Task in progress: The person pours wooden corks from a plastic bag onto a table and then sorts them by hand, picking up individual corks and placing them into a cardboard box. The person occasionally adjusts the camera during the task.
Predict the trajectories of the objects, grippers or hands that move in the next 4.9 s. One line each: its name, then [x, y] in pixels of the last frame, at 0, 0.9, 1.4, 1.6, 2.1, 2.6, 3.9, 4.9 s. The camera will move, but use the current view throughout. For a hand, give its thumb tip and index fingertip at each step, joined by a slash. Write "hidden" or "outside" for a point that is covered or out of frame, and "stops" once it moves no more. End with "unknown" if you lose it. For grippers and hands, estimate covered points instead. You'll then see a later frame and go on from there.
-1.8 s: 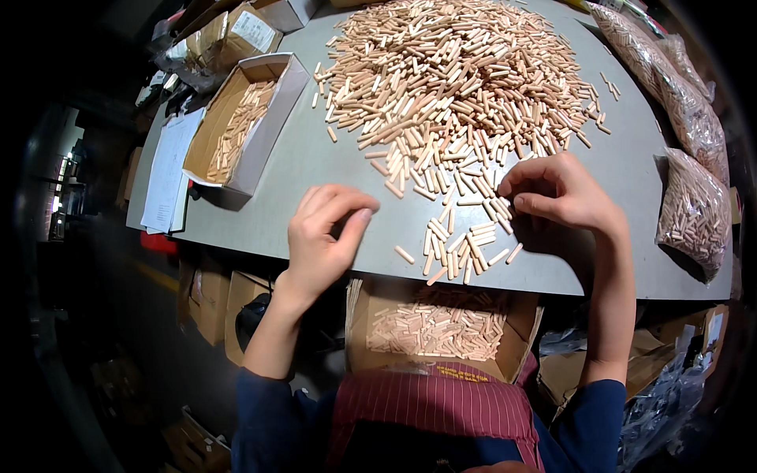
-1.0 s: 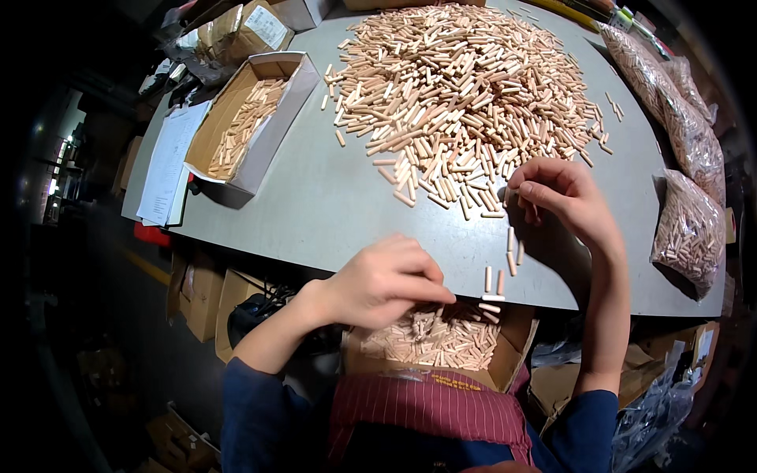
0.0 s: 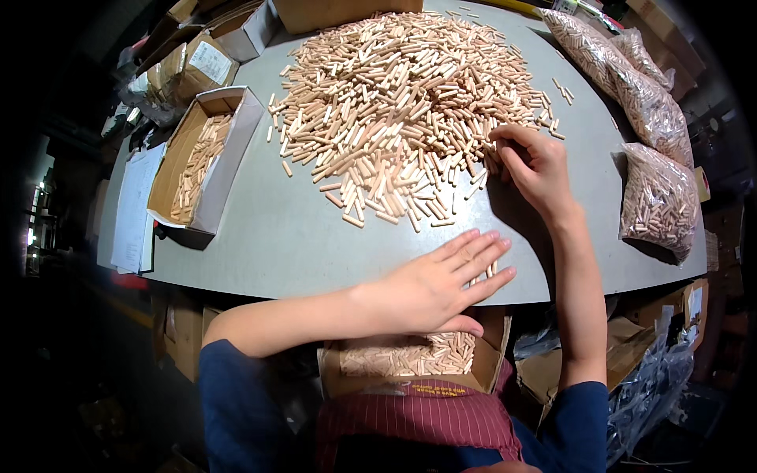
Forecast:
bunch of wooden corks: [390, 195] [437, 213] [441, 232] [441, 231] [437, 231] [430, 234] stops
left hand: [475, 333]/[508, 265] [439, 253]/[442, 180] [419, 289]/[439, 217] [419, 266]/[417, 192] [418, 243]/[400, 177] [409, 224]/[401, 211] [404, 273]/[400, 208] [403, 269]/[410, 260]
right hand: [501, 148]/[494, 137] [505, 139]/[499, 125] [493, 162]/[483, 153] [480, 170]/[471, 161] [481, 163]/[471, 148] [455, 206]/[445, 191] [512, 131]/[506, 122] [506, 144]/[498, 128]

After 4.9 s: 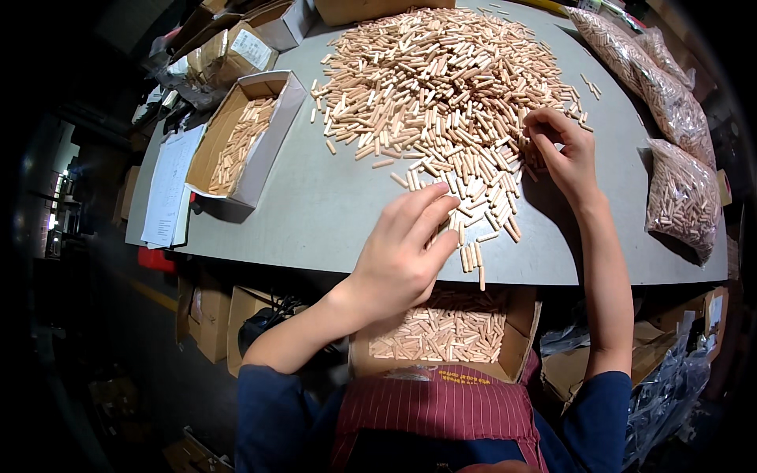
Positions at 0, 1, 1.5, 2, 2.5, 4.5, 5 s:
bunch of wooden corks: [464, 218] [450, 214] [450, 214] [452, 214] [437, 247] stops
left hand: [439, 246]/[447, 237] [306, 192]/[312, 175] [384, 206]/[396, 189] [379, 203]/[391, 187] [377, 200]/[389, 185] [381, 212]/[400, 196] [390, 222]/[404, 208]
right hand: [537, 133]/[530, 118] [522, 169]/[508, 154] [518, 173]/[504, 163] [530, 220]/[515, 210] [516, 180]/[511, 185] [506, 195]/[483, 184] [497, 217]/[470, 205]

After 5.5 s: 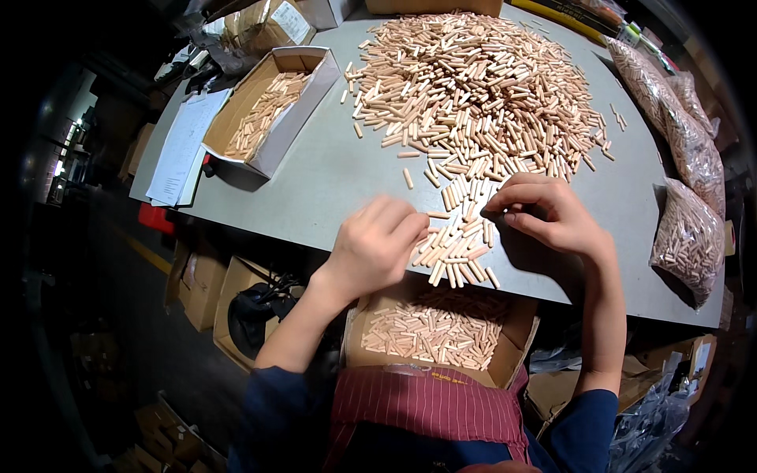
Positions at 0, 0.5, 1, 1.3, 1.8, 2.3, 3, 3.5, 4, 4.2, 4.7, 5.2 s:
small wooden cork: [436, 215] [459, 230] [527, 162] [525, 164] [520, 167] [520, 189] [517, 189] [516, 192] [515, 195] [516, 194] [515, 192] [514, 182]
bunch of wooden corks: [455, 248] [481, 289] hidden hidden hidden hidden hidden hidden hidden hidden hidden hidden
left hand: [418, 233]/[420, 227] [454, 228]/[454, 227] [528, 158]/[528, 168] [520, 165]/[516, 175] [509, 167]/[510, 168] [508, 189]/[512, 189] [507, 205]/[507, 199] [503, 208]/[501, 203] [507, 203]/[498, 213] [508, 202]/[500, 211] [506, 209]/[499, 206] [506, 193]/[502, 185]
right hand: [516, 221]/[494, 208] [513, 299]/[485, 287] [535, 165]/[532, 159] [540, 168]/[532, 157] [533, 170]/[527, 156] [530, 184]/[527, 159] [525, 187]/[525, 175] [524, 194]/[527, 187] [526, 196]/[528, 189] [527, 193]/[529, 186] [528, 204]/[529, 194] [524, 192]/[526, 178]

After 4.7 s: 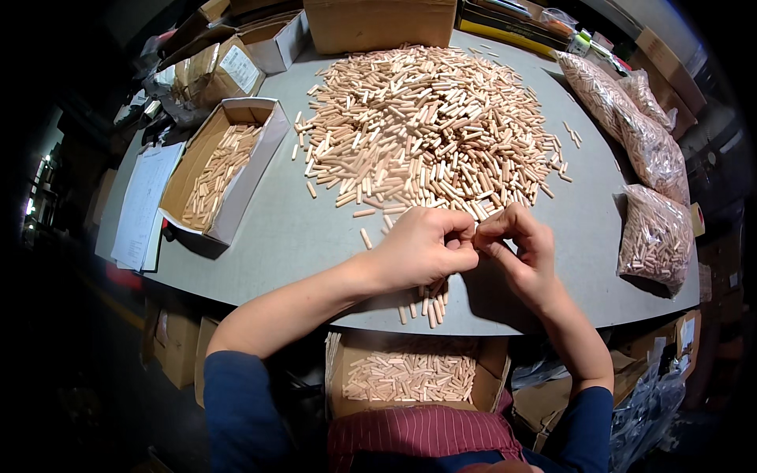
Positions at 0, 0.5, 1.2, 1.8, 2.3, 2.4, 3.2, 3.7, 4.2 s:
small wooden cork: [474, 235] [473, 227] [480, 216] [479, 220] [476, 221] [477, 220] [483, 208] hidden hidden
left hand: [466, 255]/[459, 252] [466, 239]/[461, 231] [474, 233]/[469, 238] [476, 245]/[466, 249] [470, 242]/[461, 239] [468, 240]/[462, 235] [475, 219]/[475, 224] [201, 111]/[210, 93] [358, 198]/[355, 192]
right hand: [488, 245]/[489, 236] [483, 235]/[484, 222] [487, 209]/[485, 216] [487, 218]/[486, 226] [482, 219]/[482, 224] [481, 219]/[481, 223] [493, 199]/[485, 203] [536, 163]/[524, 166] [517, 174]/[510, 175]

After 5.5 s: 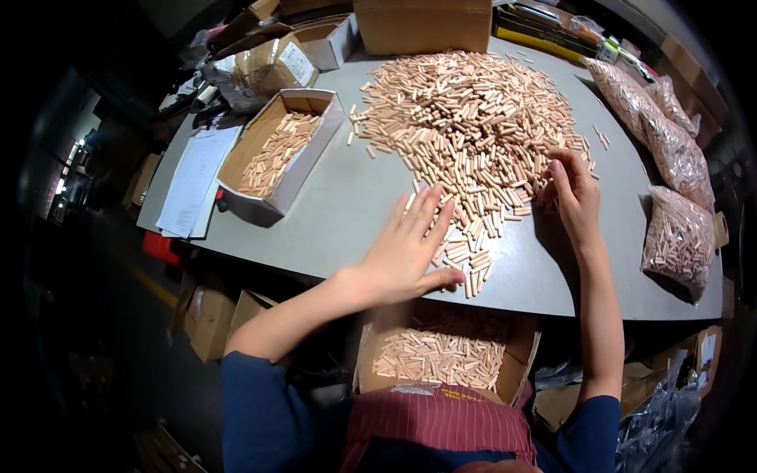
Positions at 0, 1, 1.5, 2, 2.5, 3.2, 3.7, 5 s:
bunch of wooden corks: [455, 236] [465, 259] [465, 268] stops
left hand: [453, 270]/[449, 200] [452, 290]/[440, 210] [431, 289]/[426, 228] [397, 422]/[400, 362] outside outside outside [368, 452]/[352, 432]

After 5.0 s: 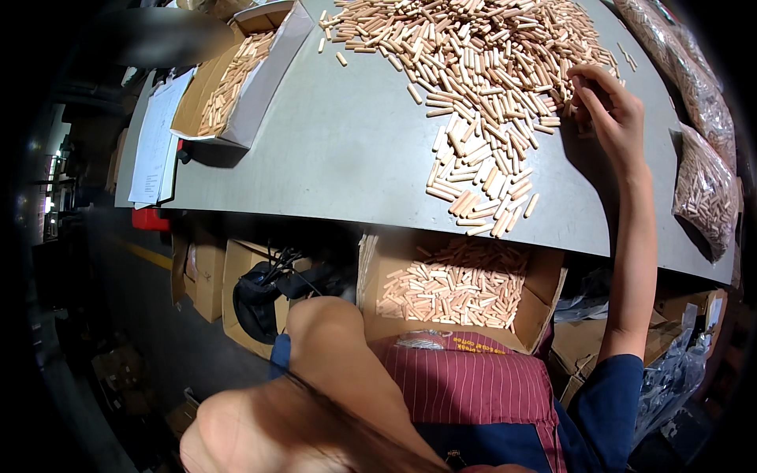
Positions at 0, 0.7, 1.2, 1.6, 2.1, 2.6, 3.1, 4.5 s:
bunch of wooden corks: [479, 189] [479, 189] [479, 189] [479, 189] [479, 189] [485, 193] [479, 190] [484, 209]
left hand: [371, 457]/[352, 427] [396, 403]/[429, 354] [448, 458]/[437, 438] [148, 344]/[190, 341] [461, 246]/[472, 156] [464, 265]/[476, 183] [444, 272]/[469, 254] [506, 280]/[538, 212]
right hand: [580, 87]/[573, 73] [578, 86]/[571, 71] [574, 84]/[569, 72] [571, 85]/[567, 72] [579, 83]/[575, 67] [584, 74]/[588, 46] [577, 81]/[572, 68] [583, 93]/[575, 68]

